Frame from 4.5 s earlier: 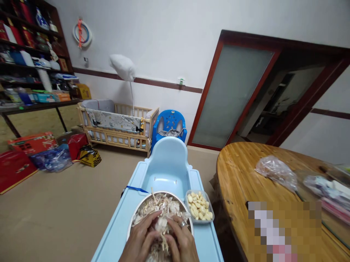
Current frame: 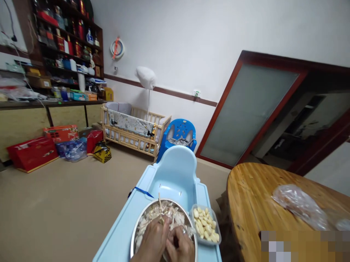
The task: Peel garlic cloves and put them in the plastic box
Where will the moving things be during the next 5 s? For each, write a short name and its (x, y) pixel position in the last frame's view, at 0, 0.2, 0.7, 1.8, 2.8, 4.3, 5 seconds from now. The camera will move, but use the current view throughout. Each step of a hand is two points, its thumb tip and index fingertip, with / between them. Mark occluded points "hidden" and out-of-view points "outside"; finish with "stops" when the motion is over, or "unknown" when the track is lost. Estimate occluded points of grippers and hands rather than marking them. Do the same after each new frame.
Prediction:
left hand: (167, 218)/(172, 229) (165, 216)/(171, 217) (160, 233)/(166, 219) (162, 230)/(169, 230) (167, 232)/(170, 230) (167, 226)/(169, 239) (167, 231)/(167, 244)
right hand: (168, 233)/(169, 241) (175, 229)/(173, 235) (170, 260)/(164, 248) (175, 241)/(170, 228) (179, 238)/(173, 230) (178, 226)/(173, 233) (173, 234)/(167, 229)

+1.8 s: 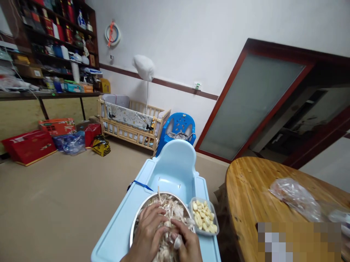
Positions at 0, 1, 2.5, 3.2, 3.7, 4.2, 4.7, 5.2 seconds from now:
left hand: (162, 223)/(169, 223) (166, 225)/(169, 223) (166, 219)/(168, 231) (167, 224)/(166, 236) (164, 223)/(168, 232) (167, 228)/(172, 233) (168, 230)/(171, 238) (168, 224)/(170, 233)
right hand: (174, 232)/(169, 220) (179, 230)/(172, 222) (177, 219)/(173, 225) (173, 227)/(166, 221) (173, 233)/(172, 219) (169, 235)/(169, 221) (171, 236)/(168, 223) (172, 231)/(168, 222)

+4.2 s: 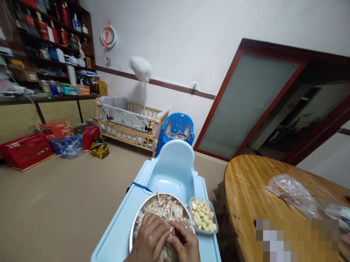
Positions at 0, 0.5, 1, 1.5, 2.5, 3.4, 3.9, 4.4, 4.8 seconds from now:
garlic clove: (172, 231) (172, 233) (172, 230) (179, 224) (174, 226) (173, 233) (175, 232) (173, 234) (173, 235)
left hand: (167, 229)/(171, 234) (167, 230)/(170, 238) (167, 225)/(169, 233) (164, 224)/(167, 234) (163, 230)/(176, 216) (167, 228)/(179, 217) (170, 232)/(179, 216) (168, 228)/(178, 214) (169, 234)/(179, 218)
right hand: (169, 235)/(168, 222) (171, 236)/(168, 223) (171, 232)/(167, 223) (180, 222)/(176, 219) (174, 224)/(171, 219) (173, 238)/(171, 232) (174, 234)/(171, 231) (175, 240)/(172, 232) (174, 239)/(173, 236)

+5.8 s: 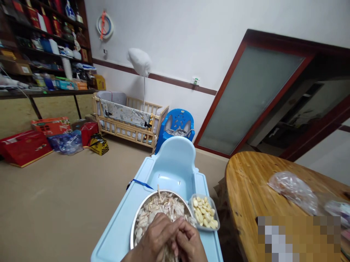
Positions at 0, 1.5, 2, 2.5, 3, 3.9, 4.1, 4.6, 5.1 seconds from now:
garlic clove: hidden (172, 233) hidden hidden hidden (183, 221) (178, 222) (173, 225) (172, 229)
left hand: (172, 238)/(183, 219) (169, 229)/(178, 224) (170, 235)/(181, 224) (169, 233)/(181, 221) (169, 235)/(183, 223) (166, 235)/(181, 221) (165, 230)/(177, 215) (167, 224)/(176, 214) (168, 224)/(178, 217)
right hand: (177, 230)/(172, 233) (173, 234)/(176, 238) (171, 240)/(176, 244) (175, 233)/(179, 239) (180, 225)/(181, 230) (183, 220)/(182, 217) (180, 221)/(180, 217) (174, 225)/(173, 221) (174, 225)/(170, 223)

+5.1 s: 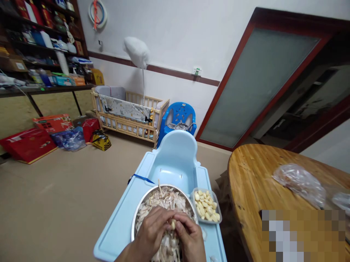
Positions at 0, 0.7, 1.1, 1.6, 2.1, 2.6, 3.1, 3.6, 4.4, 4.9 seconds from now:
garlic clove: (173, 224) (174, 228) (179, 225) (179, 220) (173, 219) (172, 224) (174, 225) (180, 219) (181, 219) (175, 227)
left hand: (169, 219)/(179, 212) (168, 225)/(182, 215) (169, 229)/(184, 220) (166, 228)/(179, 209) (168, 220)/(177, 203) (166, 219)/(177, 206) (167, 223)/(180, 207) (167, 228)/(183, 214) (169, 227)/(180, 209) (174, 225)/(178, 213)
right hand: (175, 220)/(172, 217) (175, 222)/(171, 229) (182, 219)/(181, 210) (182, 217)/(182, 213) (174, 222)/(172, 214) (173, 226)/(169, 221) (175, 226)/(171, 221) (182, 217)/(178, 210) (182, 219)/(178, 211) (178, 230)/(177, 224)

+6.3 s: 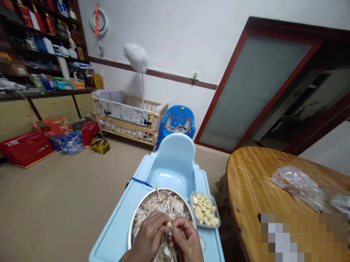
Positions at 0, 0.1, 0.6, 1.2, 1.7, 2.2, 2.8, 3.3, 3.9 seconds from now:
garlic clove: (169, 225) (169, 223) (166, 223) (164, 219) (168, 228) (170, 226) (171, 229) (180, 224) (213, 218)
left hand: (166, 222)/(173, 226) (166, 222)/(173, 225) (163, 221)/(170, 223) (160, 221)/(163, 218) (164, 225)/(171, 225) (161, 226)/(168, 235) (162, 225)/(167, 222) (161, 229)/(168, 229) (158, 231)/(163, 232)
right hand: (173, 227)/(173, 230) (172, 226)/(173, 230) (171, 226)/(174, 230) (166, 230)/(164, 232) (172, 226)/(166, 228) (172, 229)/(170, 233) (172, 232)/(170, 234) (182, 227)/(179, 229) (213, 216)/(213, 216)

